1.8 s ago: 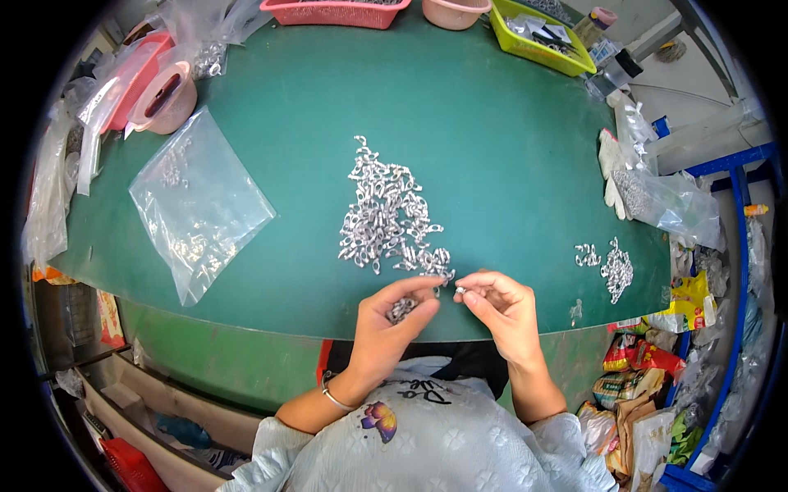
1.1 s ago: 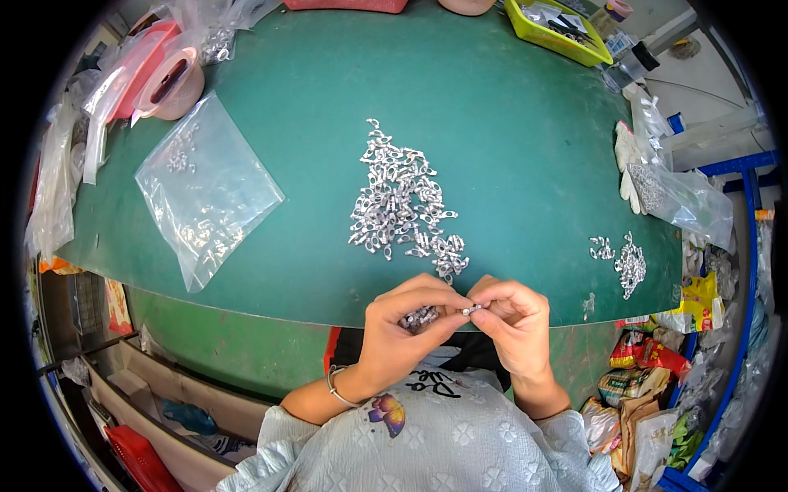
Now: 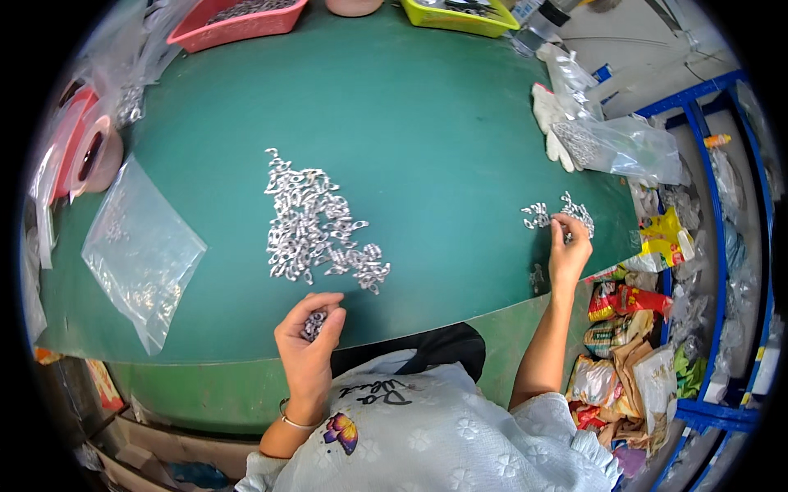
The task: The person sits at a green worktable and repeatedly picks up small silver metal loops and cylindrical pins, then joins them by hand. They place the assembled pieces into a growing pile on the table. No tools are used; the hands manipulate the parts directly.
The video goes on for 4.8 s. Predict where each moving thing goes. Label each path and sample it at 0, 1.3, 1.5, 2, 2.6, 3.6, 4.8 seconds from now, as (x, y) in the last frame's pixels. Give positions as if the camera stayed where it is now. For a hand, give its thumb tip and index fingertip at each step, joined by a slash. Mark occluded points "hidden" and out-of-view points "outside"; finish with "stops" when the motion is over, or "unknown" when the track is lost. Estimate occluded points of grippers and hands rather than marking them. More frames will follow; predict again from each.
handful of silver metal parts: (314, 325) (402, 322) (396, 316) (397, 316) hidden (341, 323) (357, 329)
small silver metal loop: hidden hidden hidden hidden hidden (383, 274) (350, 339)
left hand: (344, 314)/(341, 301) (445, 319)/(451, 306) (432, 305)/(455, 313) (430, 310)/(455, 314) (433, 299)/(459, 299) (368, 310)/(383, 304) (384, 320)/(401, 317)
right hand: (554, 224)/(556, 218) (451, 324)/(461, 305) (438, 329)/(455, 305) (433, 333)/(451, 315) (455, 302)/(471, 293) (415, 276)/(416, 266) (392, 328)/(401, 311)

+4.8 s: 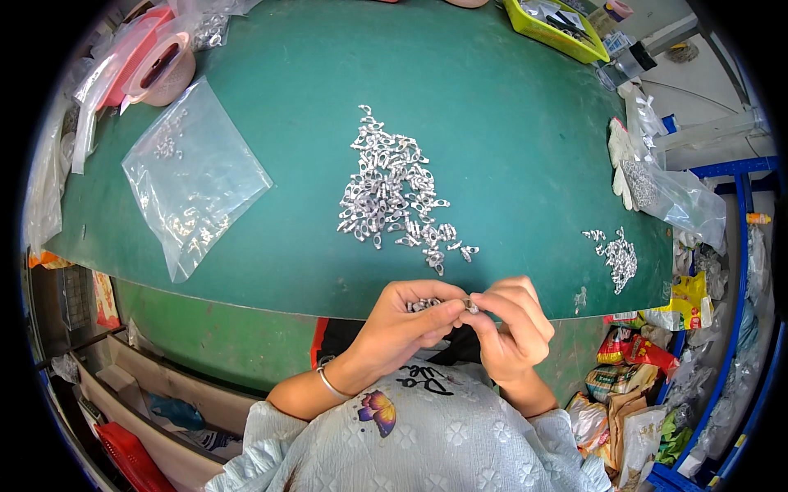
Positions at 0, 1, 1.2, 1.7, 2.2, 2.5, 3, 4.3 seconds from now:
handful of silver metal parts: (422, 304) (395, 293) (396, 295) (429, 309) (431, 317) (435, 313) (428, 323) (442, 334)
small silver metal loop: (470, 305) (580, 257) (578, 264) stops
small silver metal loop: (472, 250) (472, 250) (473, 249) (478, 300) (492, 314) (488, 318) (484, 323) (503, 341)
left hand: (454, 301)/(469, 302) (427, 279)/(440, 283) (430, 281)/(441, 282) (471, 313)/(478, 292) (473, 319)/(481, 306) (473, 319)/(481, 308) (475, 332)/(478, 315) (489, 344)/(495, 327)
right hand: (458, 310)/(476, 295) (565, 249)/(573, 243) (485, 257)/(485, 241) (475, 304)/(481, 292) (479, 330)/(494, 308) (469, 333)/(485, 314) (478, 331)/(481, 311) (495, 340)/(491, 324)

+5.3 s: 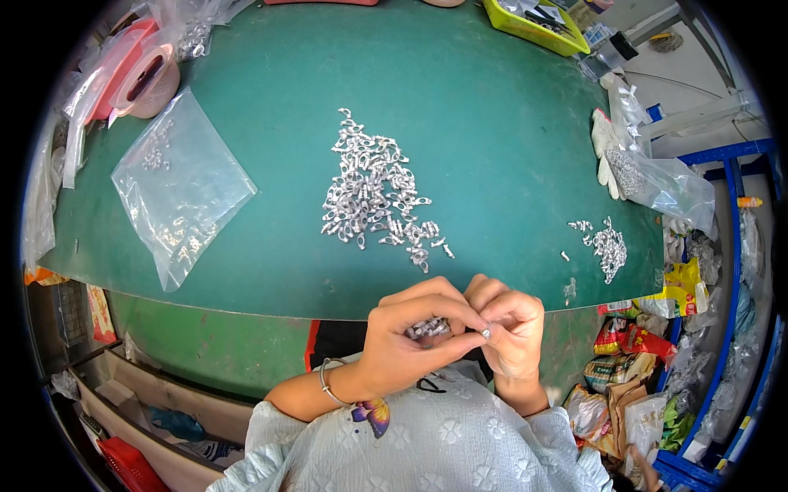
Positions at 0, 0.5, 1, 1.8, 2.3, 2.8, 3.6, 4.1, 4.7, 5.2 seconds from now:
handful of silver metal parts: (427, 328) (426, 329) (356, 278) (393, 296) (398, 305) (401, 307) (396, 320) (396, 323) (385, 298) (401, 299)
small silver metal loop: (486, 332) (486, 332) (584, 242) hidden hidden hidden hidden hidden hidden hidden
small silver metal loop: (448, 251) (448, 251) (448, 251) (450, 283) (451, 301) (455, 298) (457, 310) (458, 312) hidden hidden
small silver metal loop: (438, 241) (438, 241) (438, 241) (438, 241) (438, 241) (438, 241) (438, 241) (438, 241) (459, 258) (448, 290)
left hand: (474, 341)/(476, 324) (475, 339)/(477, 323) (392, 266)/(391, 255) (431, 294)/(433, 272) (440, 306)/(444, 292) (443, 308)/(445, 293) (446, 319)/(442, 302) (446, 321)/(445, 303) (388, 263)/(407, 266) (438, 302)/(438, 279)
right hand: (480, 335)/(478, 319) (479, 330)/(484, 318) (582, 244)/(590, 237) (453, 284)/(453, 277) (449, 320)/(458, 292) (452, 303)/(463, 288) (453, 314)/(459, 301) (452, 315)/(461, 303) (465, 261)/(470, 251) (455, 296)/(446, 284)

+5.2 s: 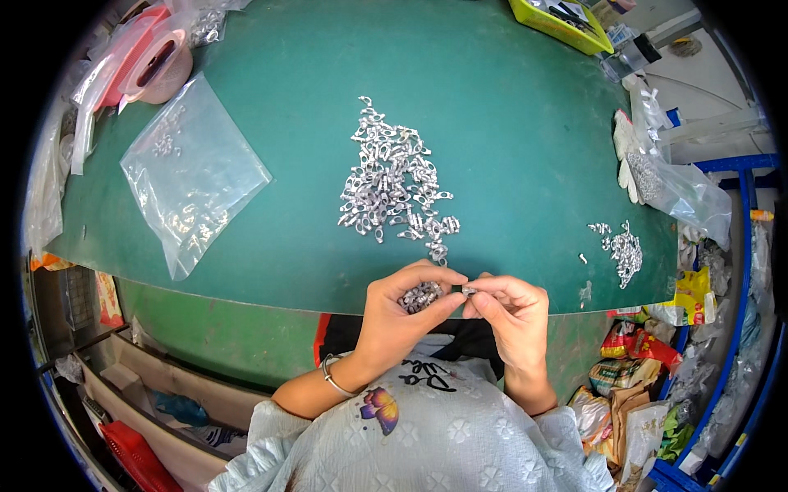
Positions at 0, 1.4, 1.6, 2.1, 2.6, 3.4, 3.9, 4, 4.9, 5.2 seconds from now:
handful of silver metal parts: (420, 296) (425, 317) (425, 318) (422, 319) (430, 321) stops
small silver metal loop: (469, 290) (478, 320) (478, 321) (476, 320) (488, 323) (495, 326) stops
left hand: (457, 302)/(459, 277) (466, 323)/(470, 308) (467, 325)/(471, 309) (466, 328)/(465, 312) (476, 329)/(483, 309) (482, 336)/(484, 320) stops
right hand: (475, 296)/(467, 284) (467, 327)/(484, 308) (470, 324)/(483, 308) (475, 326)/(475, 308) (476, 330)/(491, 314) (501, 331)/(490, 318) (506, 331)/(491, 321) (505, 326)/(492, 315) (510, 320)/(491, 319) (508, 320)/(491, 323)

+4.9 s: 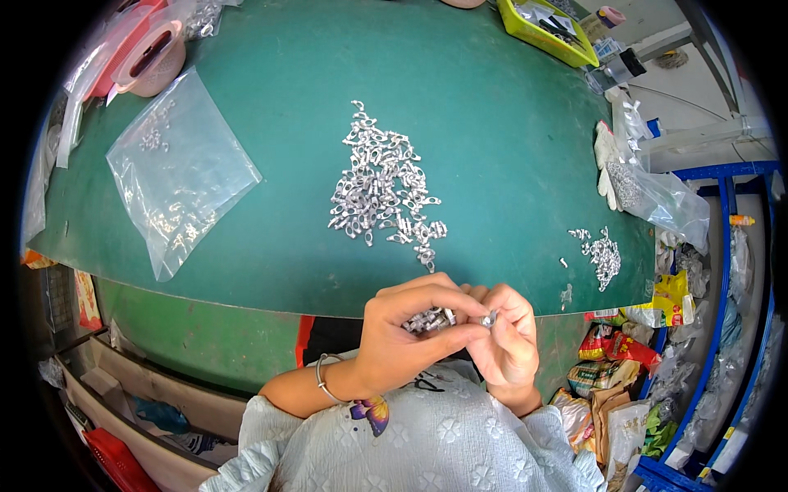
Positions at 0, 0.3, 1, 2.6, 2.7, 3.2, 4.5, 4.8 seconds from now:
handful of silver metal parts: (428, 321) (428, 323) (427, 325) (434, 325) (432, 322) (434, 307) (391, 298) (393, 285)
small silver metal loop: hidden hidden hidden hidden hidden hidden (441, 229) (457, 266)
left hand: (477, 331)/(478, 312) (477, 331)/(477, 315) (476, 334)/(476, 317) (478, 326)/(493, 310) (476, 324)/(491, 309) (469, 311)/(484, 308) (388, 258)/(414, 271) (426, 281)/(431, 263)
right hand: (501, 320)/(483, 319) (499, 320)/(483, 322) (499, 322)/(481, 325) (495, 332)/(490, 322) (495, 327)/(489, 318) (469, 321)/(489, 308) (449, 243)/(450, 221) (460, 281)/(455, 251)

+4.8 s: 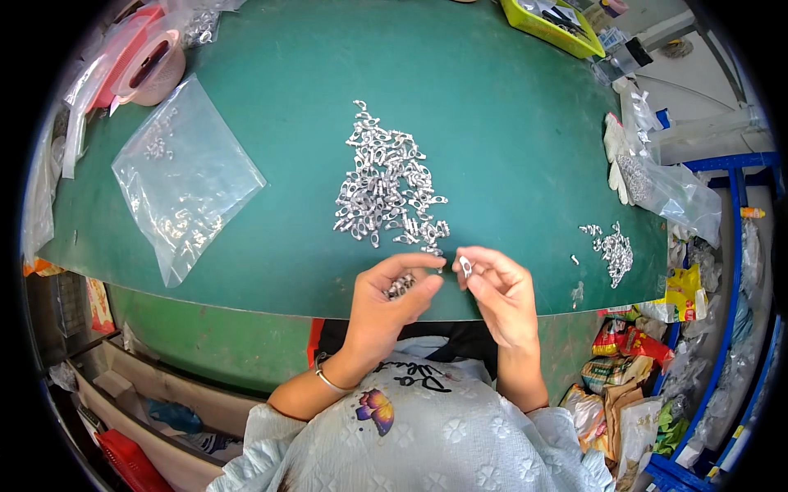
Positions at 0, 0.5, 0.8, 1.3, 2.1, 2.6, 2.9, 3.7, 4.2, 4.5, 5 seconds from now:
handful of silver metal parts: (400, 287) (407, 299) (405, 304) (417, 299) (375, 281) (378, 285) (409, 293) (408, 306) (410, 311) (415, 314) (416, 316)
small silver metal loop: (465, 266) (458, 292) (463, 297) (472, 303) (595, 249) hidden hidden hidden hidden hidden hidden
small silver metal loop: hidden hidden hidden hidden hidden (461, 226) (466, 284) (468, 293) (470, 301) (476, 304) (479, 303)
left hand: (434, 282)/(438, 264) (456, 300)/(453, 285) (455, 308)/(452, 291) (451, 297)/(461, 296) (402, 260)/(416, 265) (402, 262)/(419, 267) (448, 291)/(450, 268) (455, 304)/(456, 288) (457, 309)/(458, 295) (461, 313)/(464, 298) (461, 312)/(468, 298)
right hand: (468, 281)/(462, 251) (469, 300)/(464, 284) (470, 301)/(463, 291) (456, 312)/(470, 292) (593, 254)/(598, 249) (463, 234)/(467, 219) (468, 290)/(460, 271) (469, 303)/(470, 280) (469, 311)/(469, 290) (471, 312)/(476, 294) (474, 314)/(481, 293)

